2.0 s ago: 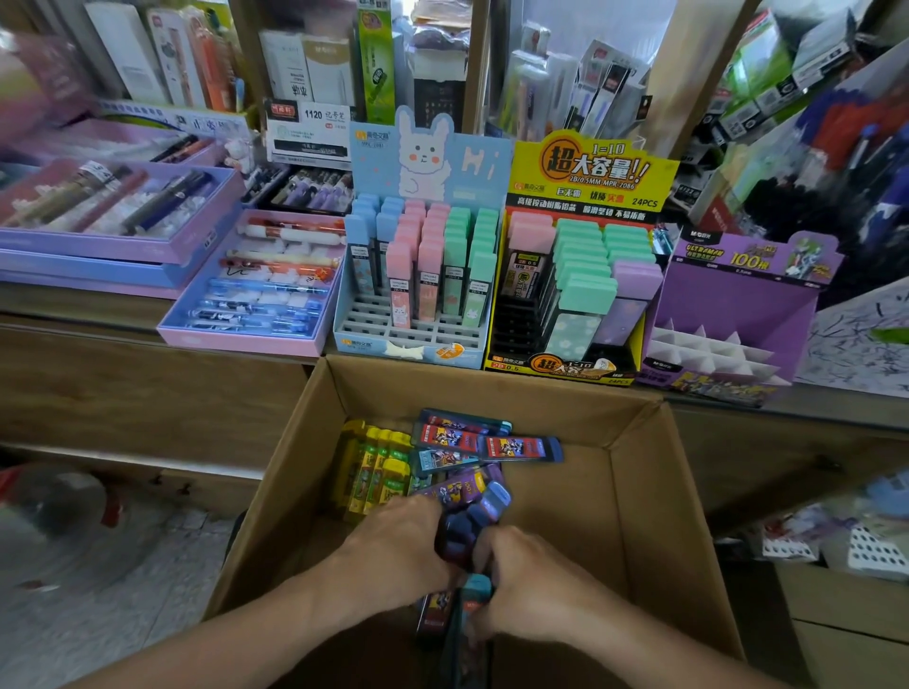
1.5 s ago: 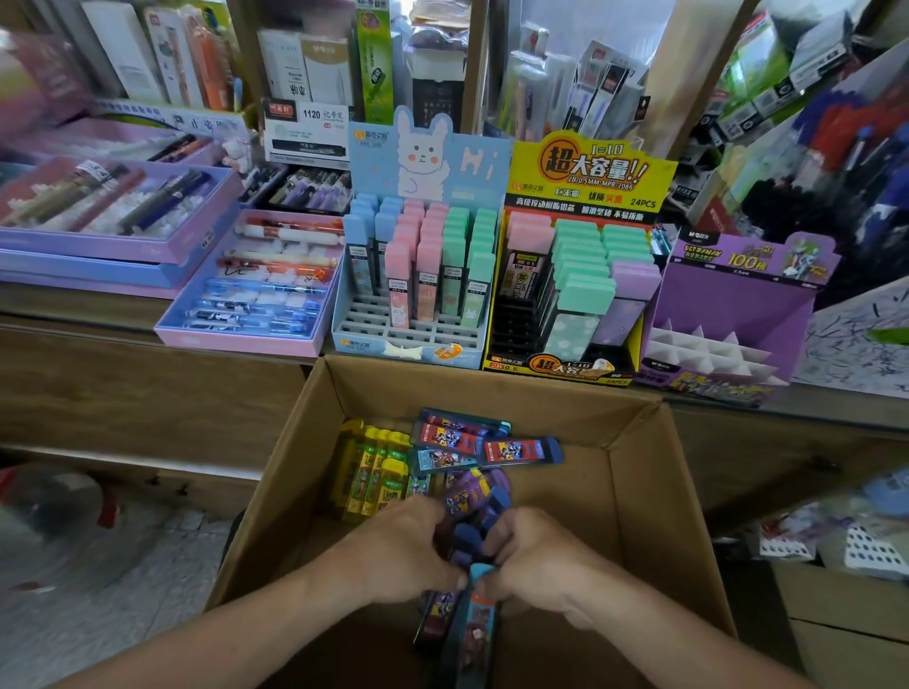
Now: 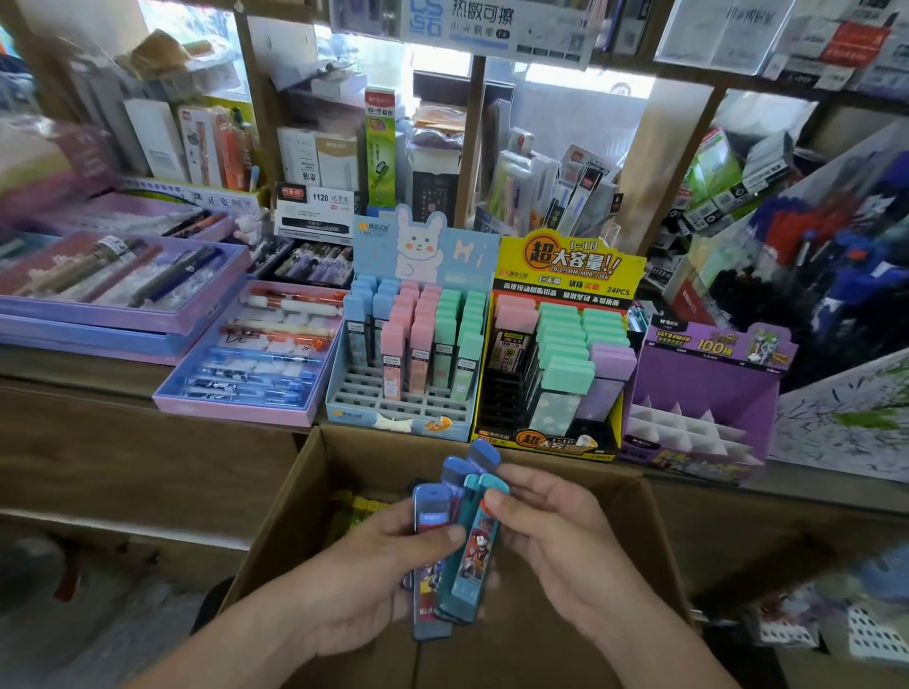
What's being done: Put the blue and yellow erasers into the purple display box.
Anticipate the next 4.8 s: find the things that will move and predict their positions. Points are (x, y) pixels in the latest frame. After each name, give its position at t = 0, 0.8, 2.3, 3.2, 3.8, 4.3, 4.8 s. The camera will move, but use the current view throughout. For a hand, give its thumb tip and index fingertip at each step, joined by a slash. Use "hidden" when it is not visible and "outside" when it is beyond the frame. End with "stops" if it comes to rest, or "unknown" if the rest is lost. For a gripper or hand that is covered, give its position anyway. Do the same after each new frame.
teal cartoon eraser case: (474, 550) (474, 502) (715, 362) (658, 371) (662, 373) (686, 360) (686, 360)
teal cartoon eraser case: (456, 547) (433, 505) (531, 478) stops
blue eraser case with red label: (432, 561) (398, 533) (481, 489) (479, 493) (481, 504) stops
blue eraser case with red label: (453, 490) (412, 471) (495, 447) (490, 444) (489, 442) (492, 441) (482, 436)
blue eraser case with red label: (479, 469) (432, 434) (514, 404) (507, 407) (507, 409) (511, 415) (505, 419)
left hand: (467, 534)/(482, 516) (430, 493)/(442, 475) (524, 481)/(529, 451) (518, 485)/(524, 458) (519, 486)/(523, 458) (520, 477)/(528, 450) (517, 488)/(525, 461)
right hand: (487, 502)/(483, 471) (500, 466)/(499, 452) (725, 357)/(731, 340) (652, 374)/(657, 408) (667, 378)/(672, 384) (542, 453)/(542, 451) (538, 451)/(534, 451)

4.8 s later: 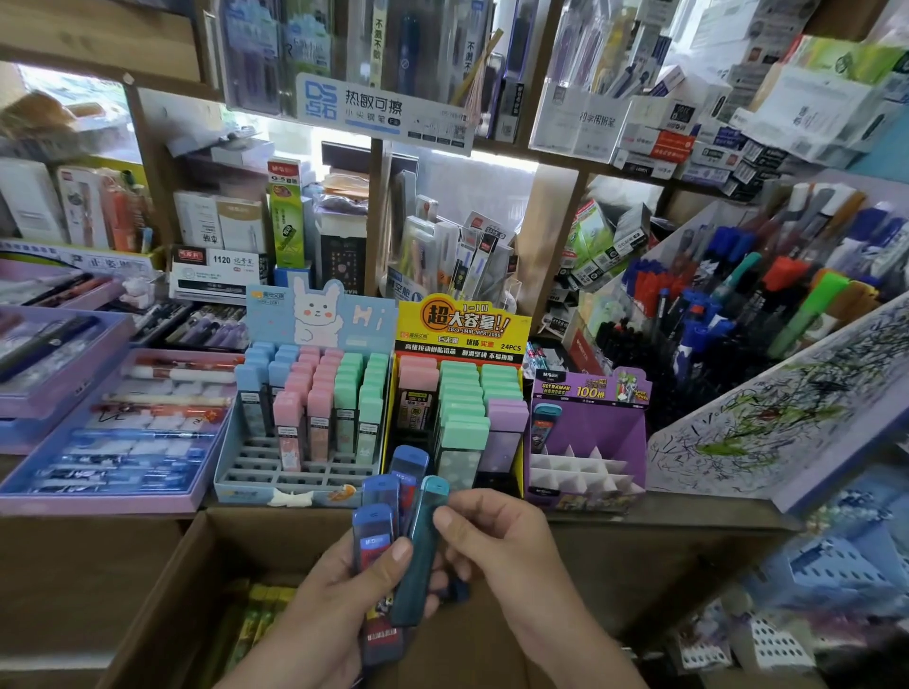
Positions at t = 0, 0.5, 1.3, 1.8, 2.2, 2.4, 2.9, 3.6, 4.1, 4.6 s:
teal cartoon eraser case: (419, 551) (448, 544) (571, 422) (545, 429) stops
blue eraser case with red label: (378, 584) (371, 579) (373, 574) (381, 577) (387, 574) (390, 572) (392, 571) (539, 468) (596, 424) (573, 427)
blue eraser case with red label: (379, 504) (374, 501) (372, 497) (377, 497) (377, 499) (376, 512) (368, 535) (364, 549) (369, 554) (373, 559)
left hand: (413, 556)/(425, 525) (404, 556)/(413, 525) (388, 558)/(414, 522) (396, 558)/(425, 529) (398, 550)/(420, 526) (403, 552)/(418, 531) (408, 552)/(416, 525) (380, 531)/(401, 528) (389, 538)/(405, 534) (393, 543)/(410, 539)
right hand: (436, 514)/(432, 513) (457, 500)/(444, 498) (590, 420)/(586, 404) (555, 429)/(558, 423) (554, 429)/(554, 458) (558, 430)/(558, 436) (438, 520)/(431, 526) (560, 464)/(556, 449) (609, 424)/(608, 411) (574, 436)/(570, 443)

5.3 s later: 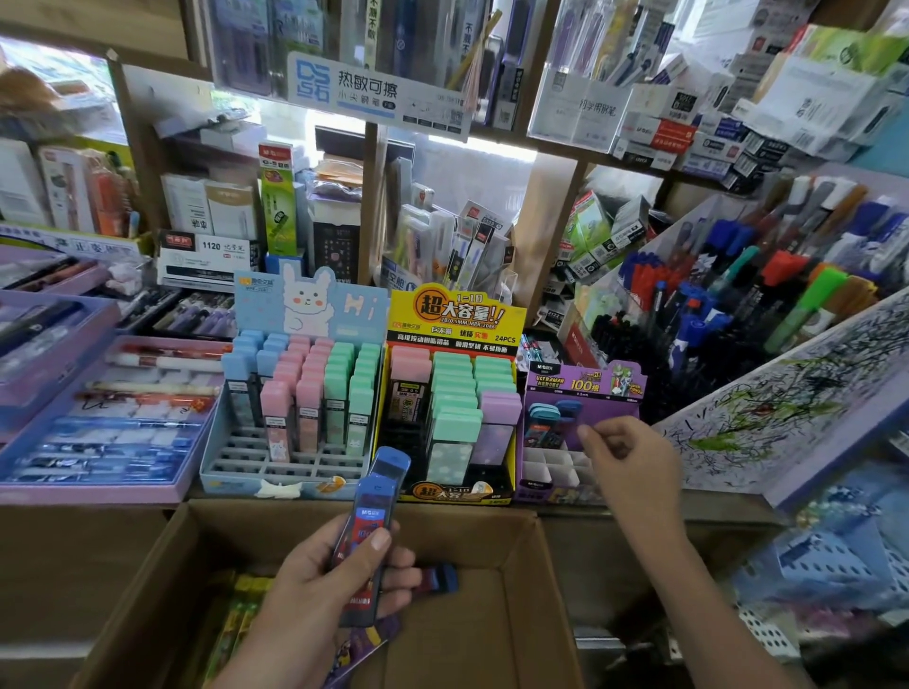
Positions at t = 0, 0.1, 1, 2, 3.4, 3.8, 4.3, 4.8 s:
blue eraser case with red label: (365, 551) (369, 552) (467, 502) (569, 426) (561, 430) stops
blue eraser case with red label: (382, 477) (383, 477) (376, 522) (369, 516) (403, 544) (477, 506) (599, 438) (577, 422)
left hand: (388, 545)/(399, 534) (392, 549)/(399, 528) (371, 527)/(399, 534) (362, 522)/(392, 517) (400, 560)/(419, 549) (380, 577)/(388, 579) (388, 608)/(376, 593) (390, 617)/(376, 603)
right hand: (582, 430)/(588, 441) (573, 439)/(576, 446) (490, 487)/(486, 485) (573, 433)/(572, 427) (419, 525)/(414, 520) (492, 506)/(490, 508) (609, 446)/(607, 432) (582, 428)/(580, 423)

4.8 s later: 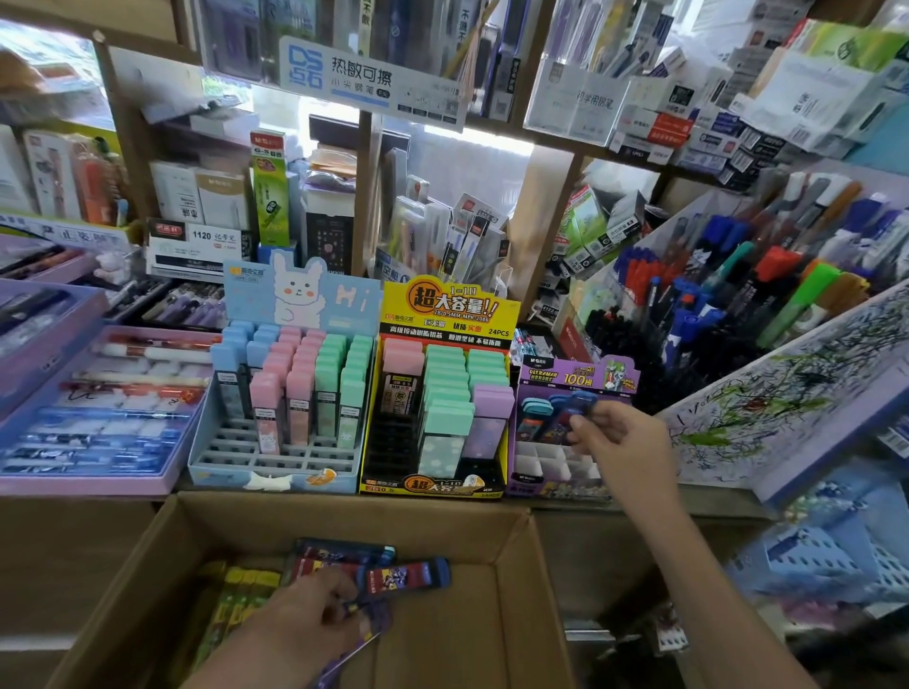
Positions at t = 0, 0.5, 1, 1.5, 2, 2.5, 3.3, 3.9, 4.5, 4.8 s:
blue eraser case with red label: (405, 577) (405, 577) (405, 577) (373, 597) (364, 677) (343, 683) (349, 682) (347, 678) (347, 680) (373, 615)
blue eraser case with red label: (324, 568) (324, 568) (325, 580) (326, 591) (341, 615) (345, 649) (352, 627) (357, 616) (357, 606) (375, 565)
purple cartoon eraser case: (358, 629) (358, 629) (358, 629) (358, 629) (358, 629) outside outside outside (314, 684) (335, 633)
teal cartoon eraser case: hidden hidden hidden hidden hidden (328, 623) (323, 611) (319, 604) (299, 654) (288, 683)
left hand: (380, 609)/(366, 595) (382, 614)/(367, 592) (353, 604)/(356, 573) (319, 596)/(325, 544) (336, 622)/(325, 605) (342, 677)/(331, 635) (347, 676)/(351, 653) (334, 661)/(342, 639) (332, 671)/(347, 663) (375, 577)/(369, 589)
right hand: (574, 422)/(572, 417) (565, 430)/(571, 430) (413, 565)/(408, 541) (416, 626)/(392, 566) (379, 664)/(372, 643) (360, 671)/(378, 632) (356, 676)/(361, 644) (337, 671)/(346, 645) (344, 669)/(359, 642) (373, 605)/(366, 579)

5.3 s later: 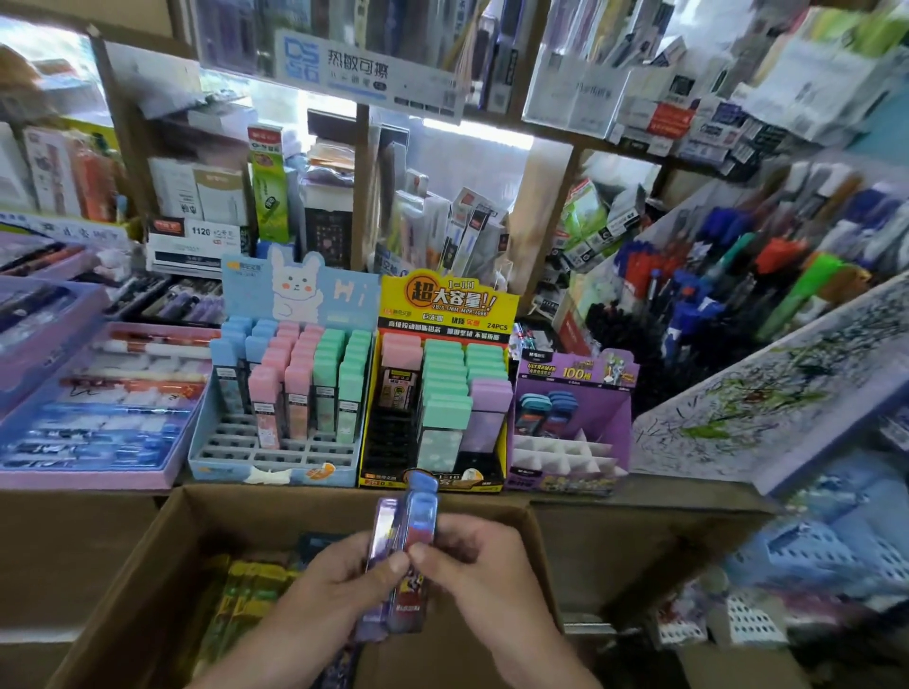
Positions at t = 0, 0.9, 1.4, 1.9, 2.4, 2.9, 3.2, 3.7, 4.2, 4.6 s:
blue eraser case with red label: (413, 563) (578, 422) (558, 434) (551, 425) stops
blue eraser case with red label: (419, 497) (391, 514) (395, 517) (391, 512) (398, 517) (495, 467) (585, 437) (570, 417) (557, 431) (557, 434)
purple cartoon eraser case: (379, 565) (363, 546) (365, 549) (357, 547) (351, 549) (350, 547) (346, 546) (345, 552) (351, 549) (352, 547)
left hand: (408, 554)/(425, 533) (388, 543)/(400, 522) (391, 544)/(403, 524) (391, 539)/(402, 529) (395, 545)/(404, 518) (376, 526)/(399, 527) (366, 522)/(379, 516) (363, 529)/(379, 528) (370, 528)/(387, 527) (371, 530)/(384, 520)
right hand: (409, 553)/(399, 532) (581, 431)/(575, 426) (560, 426)/(566, 448) (561, 441)/(564, 450) (406, 519)/(400, 517) (502, 483)/(499, 473) (588, 457)/(587, 444) (574, 431)/(573, 428) (555, 437)/(566, 443) (568, 436)/(581, 444)

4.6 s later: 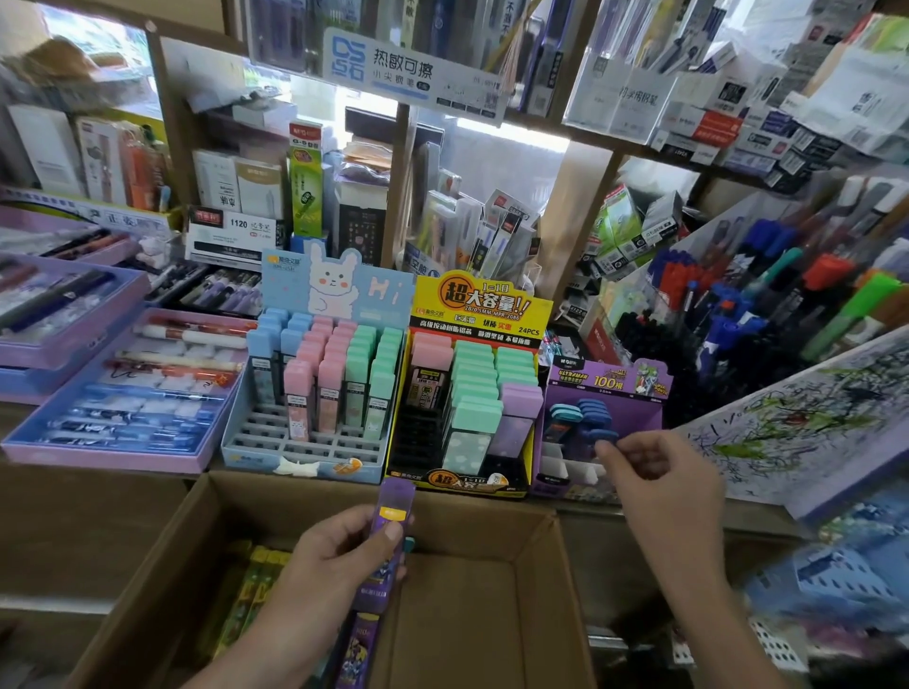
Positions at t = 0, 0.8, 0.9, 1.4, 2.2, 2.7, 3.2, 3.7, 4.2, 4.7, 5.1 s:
purple cartoon eraser case: (385, 546) (458, 529) (506, 508) (631, 439) (641, 423) (623, 435) hidden hidden hidden hidden hidden
purple cartoon eraser case: (358, 649) (358, 649) (358, 649) (358, 649) (358, 649) (358, 649) (358, 649) (358, 649) (357, 650) (341, 681) (335, 630)
teal cartoon eraser case: hidden hidden (327, 644) (327, 644) (327, 644) (327, 644) (327, 644) (327, 644) (340, 635) (342, 649) (352, 582)
left hand: (398, 529)/(410, 520) (394, 532)/(410, 531) (388, 544)/(402, 543) (395, 583)/(389, 566) (394, 585)/(390, 565) (393, 585)/(389, 565) (364, 579)/(367, 539) (296, 615)/(325, 576) (327, 649)/(346, 616) (341, 650)/(360, 628) (358, 591)/(366, 587)
right hand: (598, 447)/(612, 456) (464, 545)/(467, 541) (510, 528)/(516, 521) (623, 458)/(621, 441) (643, 435)/(644, 429) (621, 437)/(615, 441) (600, 449)/(605, 446) (382, 616)/(370, 605) (375, 650)/(370, 615) (353, 647)/(355, 618) (367, 582)/(365, 557)

